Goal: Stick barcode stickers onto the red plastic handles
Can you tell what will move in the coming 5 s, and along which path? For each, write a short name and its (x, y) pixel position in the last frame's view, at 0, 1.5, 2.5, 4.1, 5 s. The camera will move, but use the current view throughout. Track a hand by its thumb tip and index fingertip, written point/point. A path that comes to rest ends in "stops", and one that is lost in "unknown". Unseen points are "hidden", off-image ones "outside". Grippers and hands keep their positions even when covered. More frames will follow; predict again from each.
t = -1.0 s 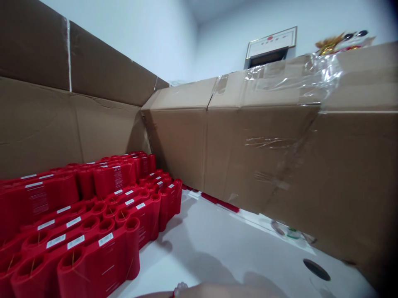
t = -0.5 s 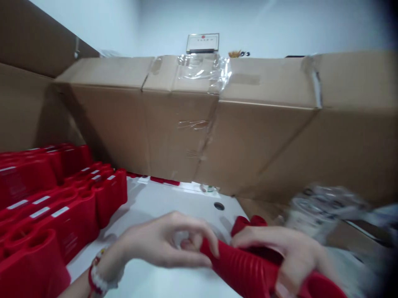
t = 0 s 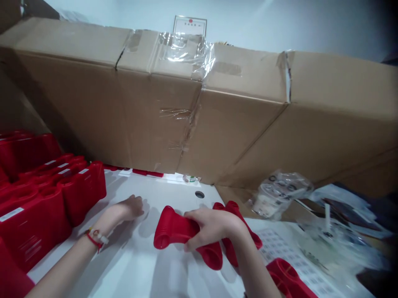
red plastic handle: (187, 233) (168, 217) (168, 223) (168, 231) (168, 234)
left hand: (148, 211)/(148, 204) (163, 208)/(165, 203) (161, 217)/(163, 211) (160, 220)/(163, 206) (159, 221)/(163, 206)
right hand: (187, 252)/(191, 235) (169, 210)/(169, 206) unknown

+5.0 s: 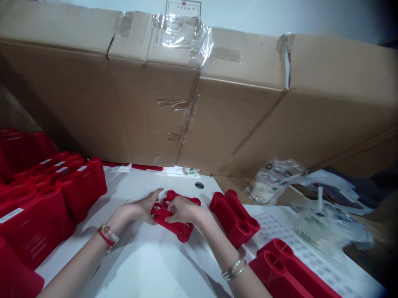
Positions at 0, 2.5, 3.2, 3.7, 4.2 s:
red plastic handle: (171, 224) hidden (175, 234) stops
red plastic handle: (171, 214) (177, 220) (174, 218) (171, 216) (179, 222)
right hand: (168, 217)/(170, 214) (181, 201)/(182, 196) (176, 220)/(178, 215) (173, 220)/(174, 216) (177, 214)/(178, 209)

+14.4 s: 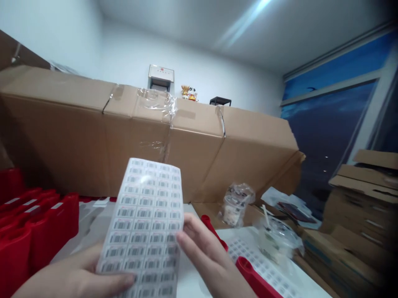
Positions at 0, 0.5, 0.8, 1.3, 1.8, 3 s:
barcode sticker sheet: (146, 228) (161, 224) (157, 232) (173, 238) (193, 240) (161, 250)
right hand: (176, 232)/(166, 227) (167, 204)/(165, 203) (166, 204)/(167, 204) (170, 202)/(177, 194) (200, 187)/(206, 182) (148, 254)/(148, 227)

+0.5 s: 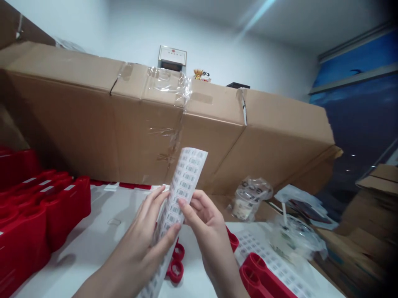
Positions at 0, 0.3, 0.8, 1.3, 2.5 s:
barcode sticker sheet: (174, 217) (170, 225) (186, 232) (208, 236) (174, 245)
left hand: (176, 219)/(172, 192) (173, 208)/(178, 194) (184, 217)/(186, 212) (201, 238)/(203, 233) (153, 197)/(164, 198)
right hand: (181, 196)/(179, 194) (181, 196)/(180, 196) (184, 194)/(190, 185) (219, 180)/(224, 174) (161, 252)/(160, 220)

